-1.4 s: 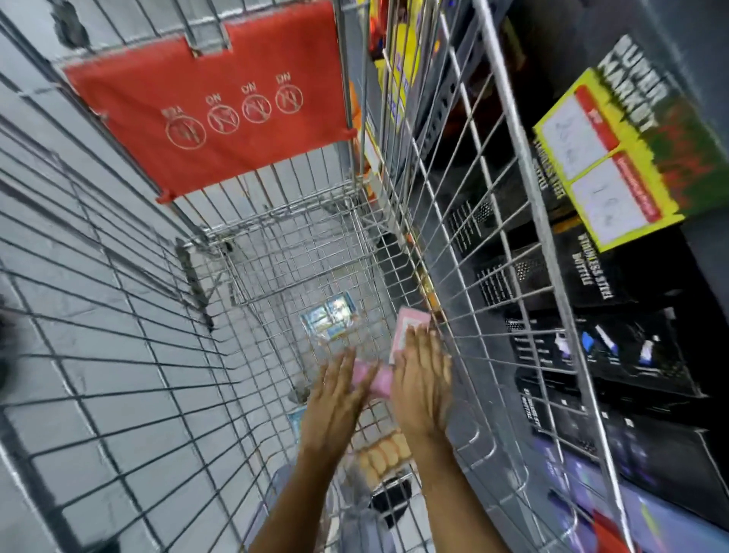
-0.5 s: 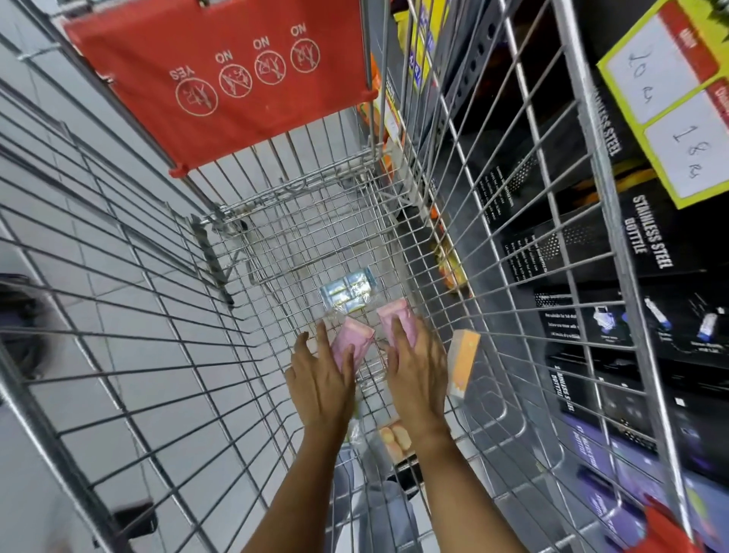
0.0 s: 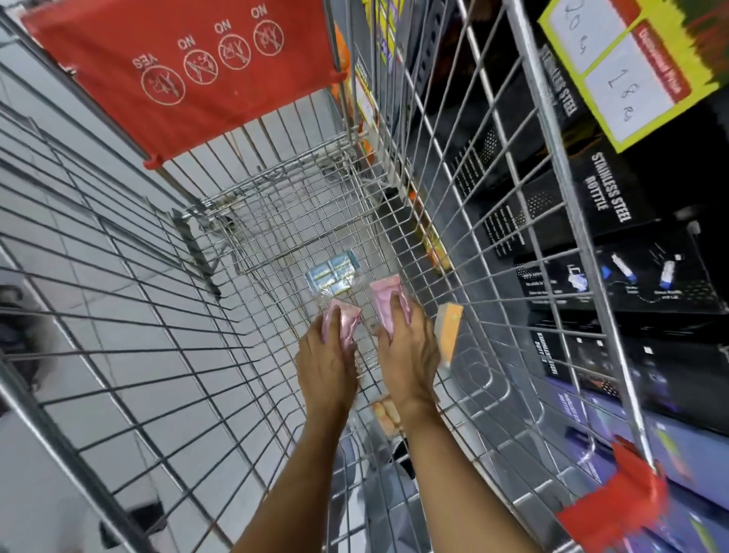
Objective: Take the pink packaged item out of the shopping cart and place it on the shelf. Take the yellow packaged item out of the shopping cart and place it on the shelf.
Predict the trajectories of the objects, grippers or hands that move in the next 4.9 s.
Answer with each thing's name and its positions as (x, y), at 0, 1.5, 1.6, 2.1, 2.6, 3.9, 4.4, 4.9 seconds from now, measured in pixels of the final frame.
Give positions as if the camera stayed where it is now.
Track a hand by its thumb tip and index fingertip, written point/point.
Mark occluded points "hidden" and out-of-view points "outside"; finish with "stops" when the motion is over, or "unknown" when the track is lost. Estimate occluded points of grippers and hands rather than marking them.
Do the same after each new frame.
pink packet: (342, 322) outside outside outside stops
pink packet: (390, 302) hidden outside outside stops
yellow packet with round pieces: (386, 415) (386, 415) (386, 415) (386, 415) (386, 415) (386, 415) (347, 329) (346, 319)
yellow-orange packet: (448, 332) (448, 332) (448, 332) (448, 332) (448, 332) (452, 327) (418, 317) (414, 315)

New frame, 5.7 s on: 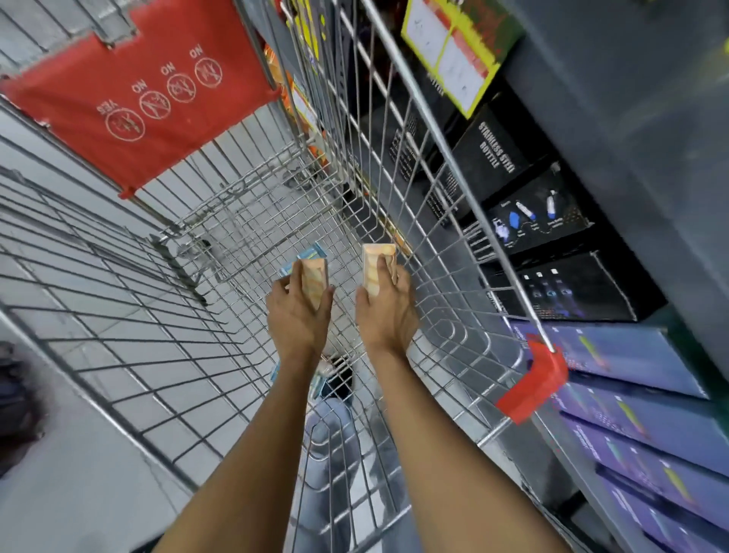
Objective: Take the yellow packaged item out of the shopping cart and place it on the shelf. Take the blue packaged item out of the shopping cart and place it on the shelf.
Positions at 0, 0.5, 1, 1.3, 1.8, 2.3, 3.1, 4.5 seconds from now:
yellow packet with round pieces: (312, 280) (319, 127) hidden outside outside outside outside outside
yellow-orange packet: (378, 267) (460, 102) hidden outside outside outside outside outside
blue striped packet: (297, 375) (297, 375) (297, 375) (297, 375) (297, 375) (297, 375) (297, 375) (336, 313)
left hand: (332, 283)/(293, 261) (376, 134)/(283, 46) unknown
right hand: (358, 284)/(382, 254) (426, 156)/(485, 65) unknown

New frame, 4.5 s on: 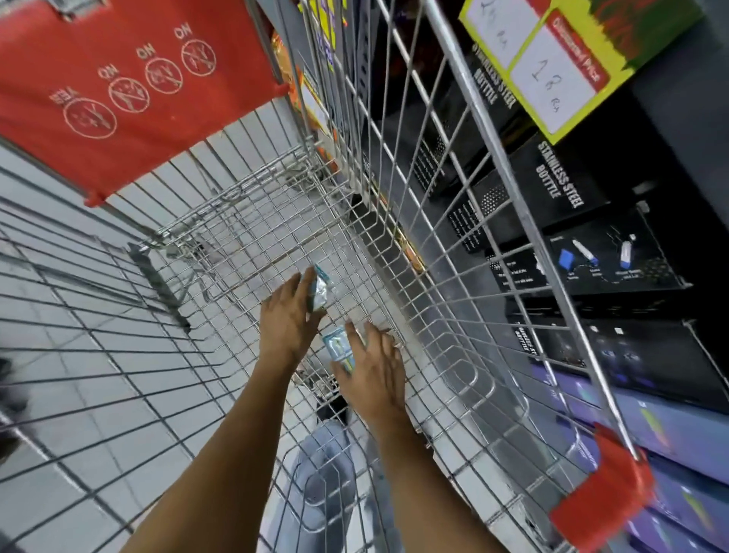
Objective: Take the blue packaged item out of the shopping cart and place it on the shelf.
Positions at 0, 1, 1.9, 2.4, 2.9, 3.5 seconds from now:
blue striped packet: (319, 288) (319, 245) hidden hidden outside outside
blue striped packet: (339, 348) (420, 293) hidden hidden outside outside
left hand: (324, 307)/(306, 264) (374, 250)/(297, 189) unknown
right hand: (331, 359)/(351, 317) (381, 317)/(451, 250) unknown

